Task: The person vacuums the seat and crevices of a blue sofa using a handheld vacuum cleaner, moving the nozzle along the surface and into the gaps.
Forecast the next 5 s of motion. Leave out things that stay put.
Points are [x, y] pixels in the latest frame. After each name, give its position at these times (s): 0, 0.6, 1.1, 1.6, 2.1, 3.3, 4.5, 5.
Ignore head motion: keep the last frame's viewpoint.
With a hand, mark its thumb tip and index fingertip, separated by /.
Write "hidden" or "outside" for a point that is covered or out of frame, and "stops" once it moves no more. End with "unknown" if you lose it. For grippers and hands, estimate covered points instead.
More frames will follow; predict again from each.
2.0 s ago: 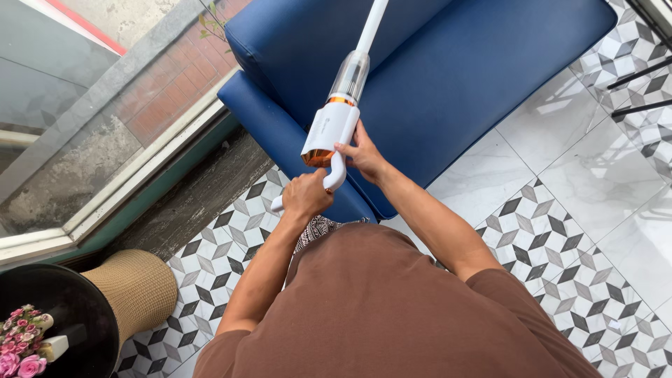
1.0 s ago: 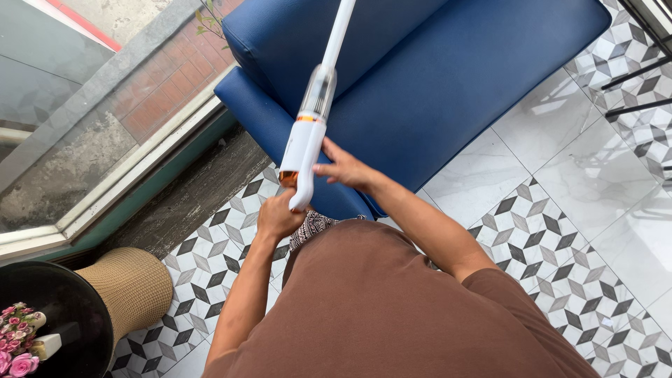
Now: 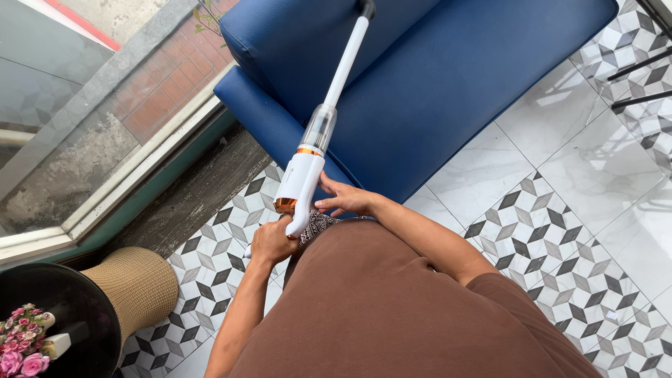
white handheld vacuum cleaner: [308, 161] [332, 127] [318, 153] [328, 140] [330, 137] [313, 156] [323, 173] [347, 170]
left hand: [293, 237]/[293, 228] [315, 205]/[314, 195] [302, 226]/[305, 209] [312, 213]/[309, 205] [311, 206]/[308, 199] [293, 217]/[290, 213] [303, 222]/[303, 220] [351, 230]/[334, 223]
right hand: [315, 203]/[324, 165] [330, 169]/[348, 141] [324, 187]/[334, 161] [332, 175]/[341, 152] [337, 169]/[342, 149] [420, 209]/[425, 203] [432, 221]/[436, 216] [448, 239]/[451, 232]

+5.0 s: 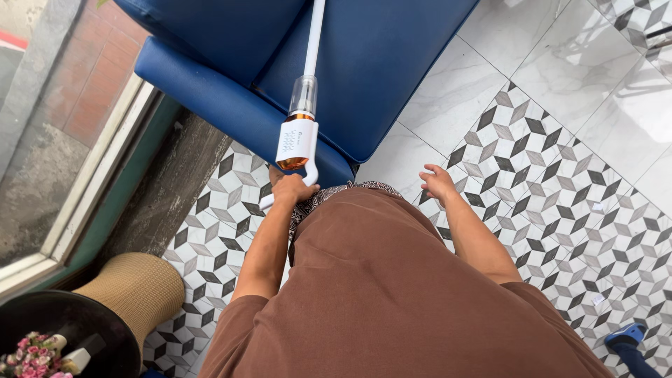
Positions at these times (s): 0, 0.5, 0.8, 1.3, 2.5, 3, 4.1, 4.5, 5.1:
white handheld vacuum cleaner: [300, 126] [276, 126] [300, 91] [267, 151] [266, 162] [298, 115] [282, 116] [273, 109] [265, 182]
left hand: [319, 188]/[300, 185] [286, 189]/[270, 188] [315, 154]/[300, 153] [284, 213]/[262, 217] [276, 221]/[265, 218] [317, 171]/[299, 172] [297, 170]/[281, 168] [284, 168]/[267, 171] [283, 243]/[270, 238]
right hand: [420, 174]/[424, 166] [425, 163]/[428, 155] [422, 169]/[424, 162] [410, 163]/[412, 156] [408, 152]/[409, 144] [417, 172]/[419, 165] [406, 171]/[408, 163] [404, 175]/[406, 168] [389, 145]/[390, 138]

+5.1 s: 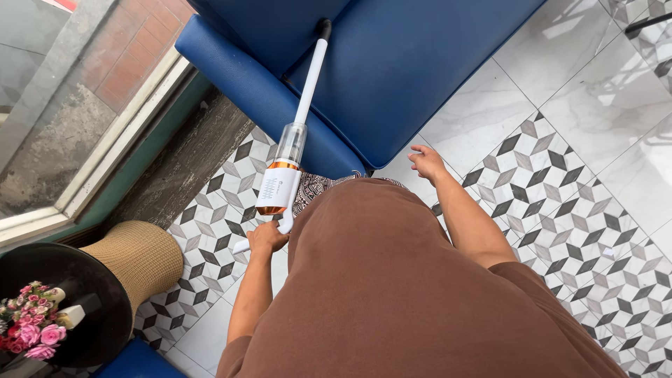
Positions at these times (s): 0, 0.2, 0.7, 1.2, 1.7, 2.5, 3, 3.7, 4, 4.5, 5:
white handheld vacuum cleaner: [282, 172] [284, 178] [285, 171] [301, 98] [264, 173] [259, 153] [271, 116] [245, 112] [210, 146] [216, 122] [219, 98]
left hand: [291, 235]/[278, 228] [296, 239]/[285, 233] [291, 220]/[287, 219] [309, 154]/[298, 156] [275, 223]/[266, 227] [267, 204]/[259, 206] [275, 170]/[266, 171] [244, 168]/[236, 169] [211, 201]/[202, 203] [212, 177]/[208, 177] [225, 153]/[229, 162]
right hand: [410, 155]/[412, 148] [416, 157]/[419, 149] [430, 164]/[434, 156] [430, 166]/[433, 158] [423, 166]/[426, 159] [431, 163]/[433, 156] [418, 175]/[421, 167] [374, 187]/[381, 179] [349, 198]/[357, 191] [286, 177]/[293, 163] [201, 204]/[228, 146]

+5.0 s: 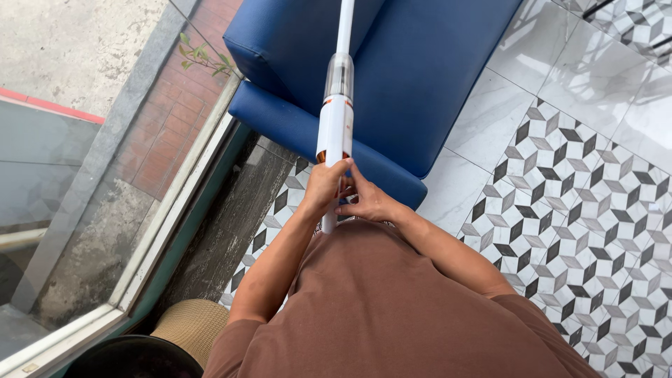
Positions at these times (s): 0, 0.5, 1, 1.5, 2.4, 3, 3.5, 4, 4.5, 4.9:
white handheld vacuum cleaner: [337, 113] [376, 107] [392, 124] [413, 143] [401, 104] [331, 161] [314, 128] [299, 191] [298, 195] [303, 159]
left hand: [349, 161]/[349, 171] [410, 182]/[405, 167] [299, 179]/[298, 170] [294, 200]/[288, 192] [358, 181]/[358, 169] [270, 146]/[276, 141] [239, 149]/[248, 146] [233, 136]/[241, 134] [216, 147]/[219, 141] [211, 144]/[212, 139]
right hand: [336, 213]/[344, 158] [381, 182]/[389, 168] [419, 195]/[418, 162] [436, 211]/[442, 175] [413, 166]/[416, 138] [329, 234]/[344, 205] [298, 194]/[319, 171] [281, 261]/[301, 234] [283, 266]/[301, 239] [285, 224]/[304, 201]

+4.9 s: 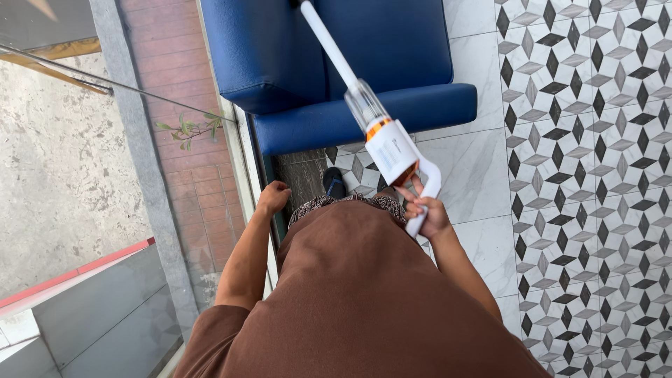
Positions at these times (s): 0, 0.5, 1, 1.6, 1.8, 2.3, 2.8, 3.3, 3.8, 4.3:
white handheld vacuum cleaner: [385, 139] [427, 196] [411, 125] [401, 114] [404, 102] [429, 157] [444, 179] [406, 123] [433, 138] [456, 158]
left hand: [290, 188]/[284, 183] [287, 192]/[281, 187] [290, 196]/[284, 192] [284, 195]/[277, 192] [284, 197]/[279, 194] [281, 195]/[274, 192] [285, 202]/[278, 200] [293, 197]/[287, 195] [284, 198]/[278, 196] [295, 203]/[288, 200]
right hand: [419, 201]/[410, 172] [482, 263]/[467, 223] [461, 187]/[448, 150] [442, 172]/[437, 135] [446, 163]/[438, 123] [480, 212]/[466, 177] [501, 238]/[490, 196] [440, 176]/[436, 146] [480, 181]/[469, 155] [522, 202]/[503, 171]

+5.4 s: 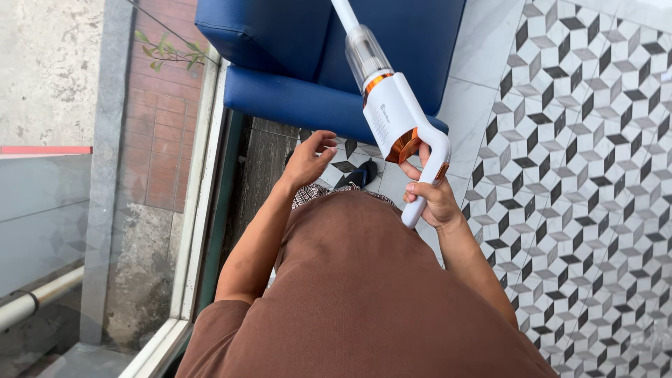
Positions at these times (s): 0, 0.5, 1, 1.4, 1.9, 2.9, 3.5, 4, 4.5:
white handheld vacuum cleaner: [385, 101] [297, 52] [259, 78] [223, 62] outside outside hidden hidden outside
left hand: [335, 149]/[333, 135] [336, 191]/[320, 145] [290, 188]/[275, 165] [244, 163]/[228, 151] outside outside unknown
right hand: [412, 188]/[423, 135] [306, 156]/[313, 122] [295, 184]/[281, 138] [376, 145]/[373, 127] [377, 104]/[377, 94] outside/[342, 2] outside outside outside

